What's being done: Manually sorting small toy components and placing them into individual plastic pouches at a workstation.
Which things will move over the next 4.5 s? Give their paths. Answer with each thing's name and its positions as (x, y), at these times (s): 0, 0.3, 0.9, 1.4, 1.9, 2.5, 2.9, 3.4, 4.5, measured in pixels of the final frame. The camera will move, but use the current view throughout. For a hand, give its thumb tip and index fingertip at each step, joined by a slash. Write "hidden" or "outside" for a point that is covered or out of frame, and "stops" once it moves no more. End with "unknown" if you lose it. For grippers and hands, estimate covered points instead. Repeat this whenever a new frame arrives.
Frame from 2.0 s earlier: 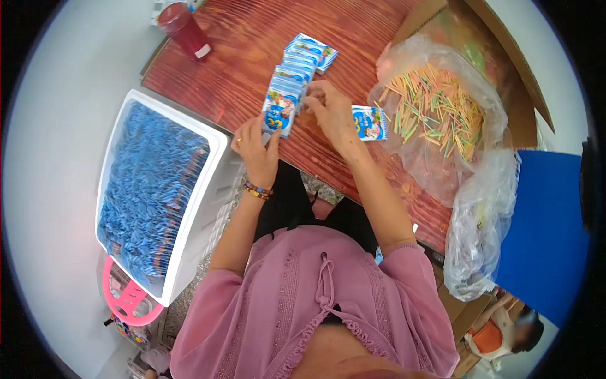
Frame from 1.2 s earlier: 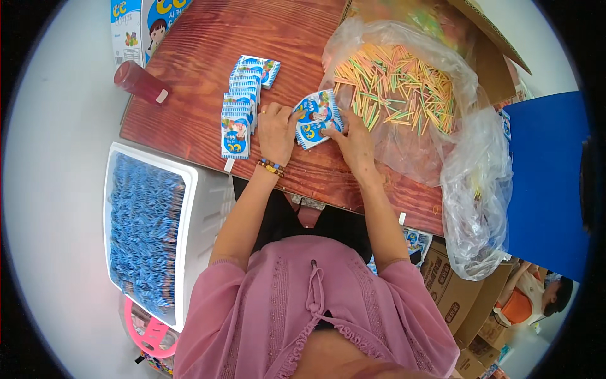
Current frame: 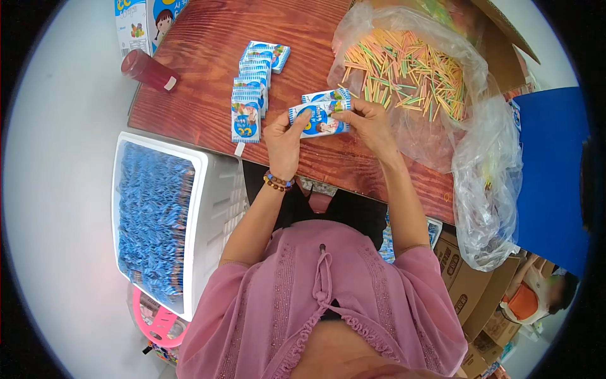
blue and white pouch: (318, 118) (317, 123) (323, 129) (304, 140) (302, 143) (299, 139) (297, 136) (317, 107) (315, 100)
left hand: (306, 113)/(310, 110) (294, 114)/(303, 115) (300, 119)/(311, 121) (282, 133)/(292, 134) (280, 134)/(291, 135) (280, 132)/(290, 133) (278, 131)/(286, 131) (296, 102)/(308, 106) (292, 99)/(308, 99)
right hand: (336, 116)/(334, 114) (338, 118)/(337, 119) (334, 145)/(325, 132) (386, 100)/(365, 85) (375, 104)/(371, 96) (374, 88)/(373, 86) (374, 89)/(369, 84) (389, 78)/(372, 63) (397, 86)/(401, 87)

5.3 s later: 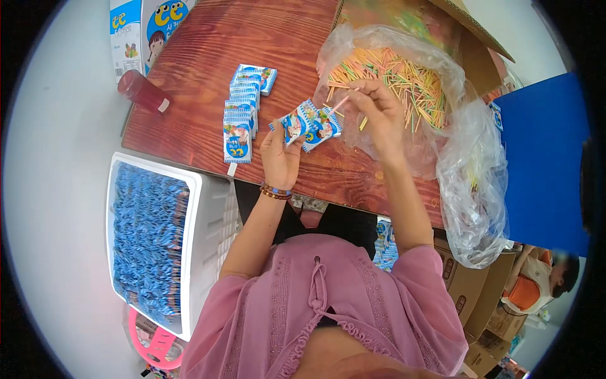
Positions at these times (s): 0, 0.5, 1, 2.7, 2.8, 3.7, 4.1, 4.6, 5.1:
blue and white pouch: (295, 123) (282, 129) (276, 130) (240, 149) stops
blue and white pouch: (322, 129) (322, 129) (322, 129) (313, 121) (313, 121) (310, 134) (311, 135) (314, 139) (303, 151)
pink stick: (342, 102) (297, 107) hidden hidden hidden hidden hidden hidden hidden
left hand: (274, 125)/(288, 122) (263, 129)/(278, 122) (262, 129)/(272, 120) (305, 123)/(292, 124) (304, 121)/(291, 123) (299, 128)/(302, 123) (290, 127)/(298, 124) (295, 130)/(306, 132) (282, 145)/(293, 148)
right hand: (355, 94)/(350, 87) (307, 108)/(304, 101) (299, 112)/(292, 108) (322, 131)/(336, 109) (322, 131)/(336, 110) (326, 128)/(321, 124) (335, 131)/(333, 127) (320, 152)/(313, 136) (354, 79)/(351, 79)

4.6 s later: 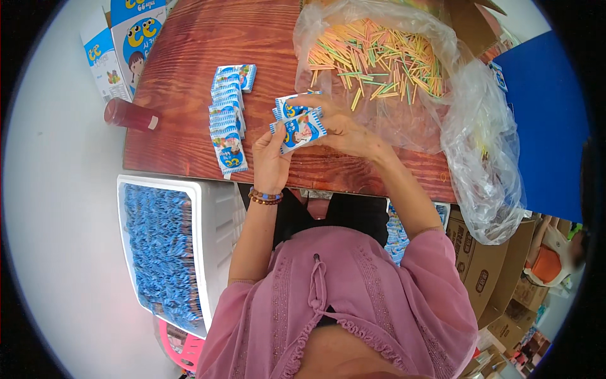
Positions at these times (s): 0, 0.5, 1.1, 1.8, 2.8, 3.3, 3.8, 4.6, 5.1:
blue and white pouch: (299, 131) (294, 144) (299, 164) (296, 163) (294, 152) (299, 108) stops
bunch of colored sticks: hidden hidden hidden hidden (381, 54) (345, 73) (335, 85) (333, 86) hidden
left hand: (278, 126)/(290, 125) (269, 143)/(281, 143) (273, 161)/(283, 163) (275, 160)/(282, 160) (269, 151)/(282, 148) (276, 110)/(290, 108) stops
right hand: (306, 144)/(294, 129) (333, 60)/(331, 60) (321, 42)/(323, 42) (334, 37)/(337, 34) (372, 53)/(366, 54) (355, 60)/(332, 61) (343, 75)/(326, 70) (324, 82)/(314, 75) (321, 80)/(309, 65)

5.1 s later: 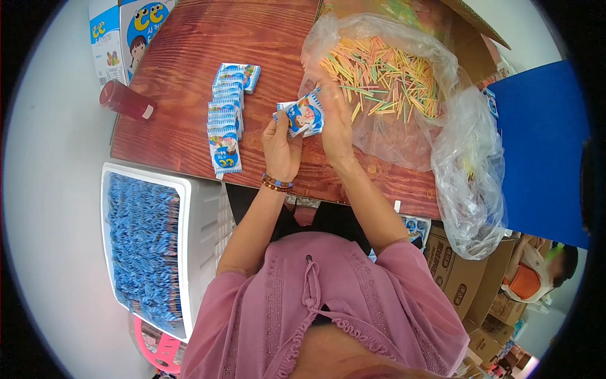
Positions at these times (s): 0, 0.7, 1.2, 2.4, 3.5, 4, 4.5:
blue and white pouch: (300, 116) (293, 116) (289, 121) (285, 127) (252, 143) (229, 144) hidden
stack of blue and white pouches: (225, 114) (225, 114) (225, 114) (225, 114) (225, 114) (228, 117) (228, 128)
left hand: (279, 114)/(292, 110) (268, 120)/(281, 119) (267, 124)/(281, 123) (268, 124)/(280, 117) (246, 158)/(231, 146) (247, 142)/(200, 134) (246, 147)/(196, 142)
right hand: (331, 91)/(320, 73) (356, 88)/(356, 84) (349, 83)/(350, 83) (303, 115)/(304, 113) (261, 133)/(262, 134) (226, 103)/(231, 96) (219, 106)/(223, 104)

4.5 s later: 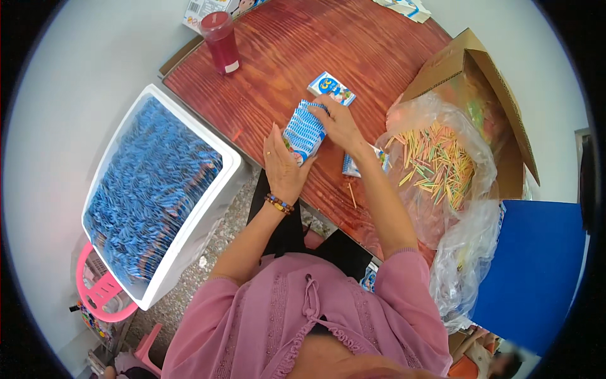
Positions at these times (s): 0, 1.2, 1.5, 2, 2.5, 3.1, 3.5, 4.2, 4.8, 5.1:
stack of blue and white pouches: (305, 132) (316, 146) (300, 154) (304, 150) (217, 170) (216, 162) (211, 160) (207, 167) stops
left hand: (311, 157)/(275, 126) (307, 154)/(278, 127) (293, 178)/(275, 157) (290, 171)/(279, 149) (205, 190)/(196, 174) (203, 174)/(201, 172) (205, 174)/(198, 169) (206, 182)/(195, 179) (211, 190)/(201, 173) (207, 186)/(195, 168)
right hand: (312, 109)/(314, 108) (303, 154)/(316, 134) (299, 157)/(311, 135) (297, 156)/(310, 135) (205, 169)/(219, 148) (201, 157)/(220, 141) (197, 161)/(208, 142) (206, 172)/(205, 156) (224, 162)/(215, 158) (224, 164)/(212, 158)

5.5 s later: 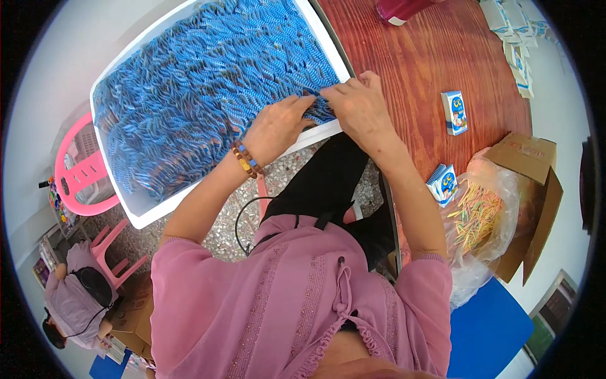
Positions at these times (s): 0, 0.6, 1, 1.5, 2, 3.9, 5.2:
blue and white pouch: (444, 185) (444, 185) (444, 185) (442, 178) (437, 174) (429, 164) (443, 192)
orange stick: hidden hidden hidden (420, 205) (420, 205) (422, 203) (467, 222)
left hand: (308, 123)/(312, 98) (299, 123)/(291, 117) (295, 127)/(286, 121) (285, 114)/(284, 114) (422, 197)/(432, 189) (431, 158)/(433, 157) (447, 181)/(446, 184)
right hand: (340, 101)/(334, 96) (342, 101)/(345, 101) (338, 101)/(342, 99) (446, 179)/(451, 177) (445, 180)/(448, 179) (419, 202)/(419, 203) (456, 219)/(456, 214)

